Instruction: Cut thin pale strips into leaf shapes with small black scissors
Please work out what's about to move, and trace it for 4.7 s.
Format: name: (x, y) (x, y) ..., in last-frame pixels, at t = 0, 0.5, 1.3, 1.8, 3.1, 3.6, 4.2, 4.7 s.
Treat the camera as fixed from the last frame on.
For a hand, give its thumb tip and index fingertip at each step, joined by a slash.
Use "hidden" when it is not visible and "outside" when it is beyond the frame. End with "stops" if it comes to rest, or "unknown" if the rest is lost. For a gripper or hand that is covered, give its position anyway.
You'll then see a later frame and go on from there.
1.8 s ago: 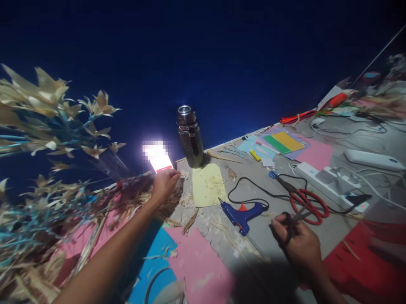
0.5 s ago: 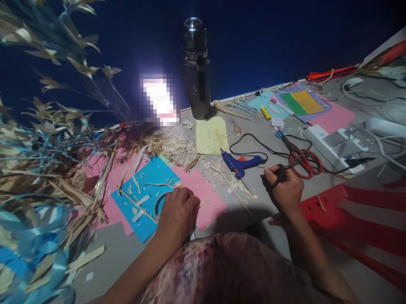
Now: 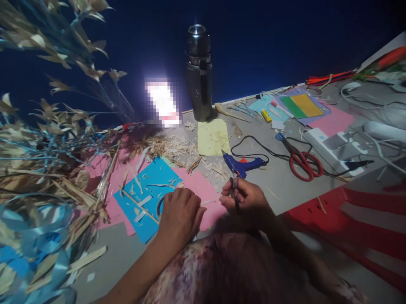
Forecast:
small black scissors: (235, 189) (224, 189) (219, 188) (224, 183) (217, 185) (220, 180) (221, 178) (205, 205)
pale strip cut to a leaf shape: (207, 203) (206, 207) (197, 191) (206, 194) (201, 201) (197, 187) (202, 194) (193, 184)
left hand: (201, 205)/(199, 205) (203, 208)/(201, 217) (200, 195)/(197, 201) (209, 202)/(204, 205) (198, 201)/(196, 206) (195, 195)/(192, 199) (204, 200)/(202, 208) (196, 191)/(192, 196)
right hand: (221, 199)/(224, 194) (216, 203)/(212, 196) (200, 205)/(208, 198) (202, 196)/(211, 187) (199, 210)/(206, 197) (203, 194)/(206, 189) (205, 195)/(208, 194) (202, 225)/(205, 227)

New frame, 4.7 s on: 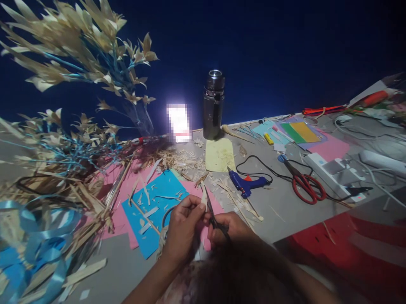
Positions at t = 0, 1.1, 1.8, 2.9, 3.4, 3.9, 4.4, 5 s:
small black scissors: (213, 220) (214, 221) (222, 211) (234, 195) (222, 201) (226, 223) (227, 226) (230, 229)
pale strip cut to a leaf shape: (204, 197) (204, 199) (203, 206) (209, 205) (201, 202) (204, 211) (205, 214) (204, 219)
left hand: (207, 203)/(202, 209) (208, 203)/(202, 209) (205, 206)/(201, 211) (200, 210)/(198, 217) (207, 203)/(204, 203) (206, 210)/(199, 215) (204, 214)/(200, 217) (200, 215)/(195, 223)
right hand: (210, 239)/(213, 243) (209, 240)/(214, 246) (210, 223)/(215, 231) (213, 207)/(219, 204) (203, 221)/(209, 212) (235, 244)/(240, 241) (233, 246)/(245, 243) (237, 246)/(252, 238)

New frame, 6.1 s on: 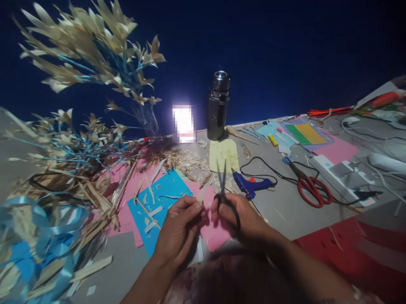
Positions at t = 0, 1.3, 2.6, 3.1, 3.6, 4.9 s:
small black scissors: (223, 197) (212, 219) (212, 219) (228, 201) (233, 197) (211, 214)
pale strip cut to a leaf shape: (201, 196) (201, 194) (201, 196) (202, 200) (211, 203) (205, 196)
left hand: (203, 204)/(197, 205) (206, 196)/(200, 197) (206, 198)/(200, 203) (207, 201)/(202, 207) (210, 202)/(208, 207) (204, 191)/(198, 195)
right hand: (210, 212)/(214, 217) (204, 239)/(213, 239) (206, 241)/(216, 243) (211, 217)/(219, 220) (212, 214)/(217, 210) (195, 229)/(206, 233)

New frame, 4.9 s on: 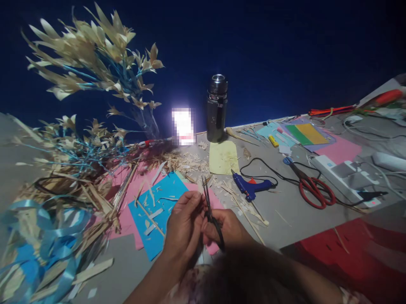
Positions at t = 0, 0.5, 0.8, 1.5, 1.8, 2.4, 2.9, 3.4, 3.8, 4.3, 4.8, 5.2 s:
small black scissors: (211, 217) (210, 215) (218, 207) (234, 195) (218, 224) (219, 225) (235, 202) (240, 202) (241, 192) (248, 190) (283, 197) (287, 198)
pale strip cut to a leaf shape: (204, 198) (204, 190) (205, 194) (210, 203) (206, 206) (208, 206) (214, 212) (211, 209) (214, 202) (200, 194) (198, 140) hidden
left hand: (202, 193)/(197, 198) (205, 193)/(200, 198) (206, 196)/(203, 201) (210, 203)/(206, 207) (206, 202)/(202, 209) (207, 204)/(202, 208) (213, 209)/(208, 217) (217, 212)/(213, 213) (210, 208)/(210, 201) (203, 192)/(201, 197) (199, 142)/(198, 145) (176, 146)/(176, 150)
right hand: (194, 231)/(205, 236) (195, 229)/(206, 236) (204, 217)/(212, 228) (213, 210)/(218, 204) (216, 248)/(218, 246) (221, 247)/(220, 244) (213, 221)/(218, 211) (216, 213)/(221, 209) (221, 204)/(226, 201) (224, 202)/(230, 199) (267, 198)/(270, 201) (270, 199)/(274, 203)

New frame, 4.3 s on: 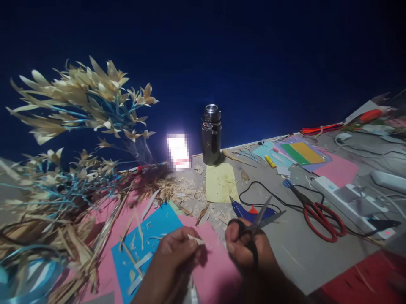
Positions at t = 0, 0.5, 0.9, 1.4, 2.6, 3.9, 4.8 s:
small black scissors: (252, 231) (291, 231) (295, 233) (299, 236) (293, 236) (243, 236) (246, 231)
pale strip cut to a leaf shape: (196, 240) (195, 167) hidden hidden hidden hidden hidden
short pale strip: hidden hidden hidden hidden hidden (221, 246) (230, 235)
left hand: (200, 239)/(197, 244) (196, 169)/(195, 172) (171, 177)/(171, 180) (186, 206)/(188, 212) (218, 241)/(218, 243) (221, 244)/(217, 248) (202, 252)/(200, 272)
right hand: (225, 249)/(232, 243) (273, 233)/(276, 235) (277, 235)/(281, 238) (278, 235)/(283, 238) (276, 237)/(280, 239) (217, 253)/(224, 241) (231, 246)/(227, 230)

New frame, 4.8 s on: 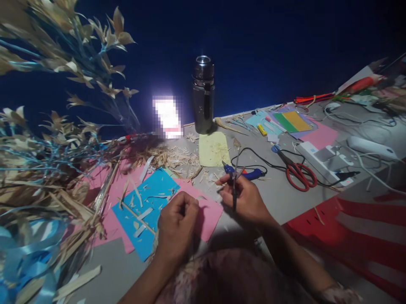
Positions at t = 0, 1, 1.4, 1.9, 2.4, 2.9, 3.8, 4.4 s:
small black scissors: (234, 184) (221, 193) (220, 190) (218, 197) (221, 194) (208, 208) (202, 223) (201, 223)
short pale strip: (220, 188) (208, 205) (202, 203) (207, 207) (205, 206) (193, 208) (184, 206) (183, 204)
left hand: (196, 202)/(194, 215) (197, 203)/(196, 214) (201, 197)/(200, 205) (207, 209)/(207, 215) (203, 202)/(200, 207) (193, 196)/(191, 207) (188, 202)/(182, 214) (187, 202)/(183, 215)
right hand: (221, 196)/(218, 185) (210, 202)/(211, 198) (200, 205)/(207, 197) (209, 202)/(210, 200) (206, 209)/(209, 200) (198, 230)/(199, 220) (201, 244)/(208, 242) (199, 244)/(208, 247)

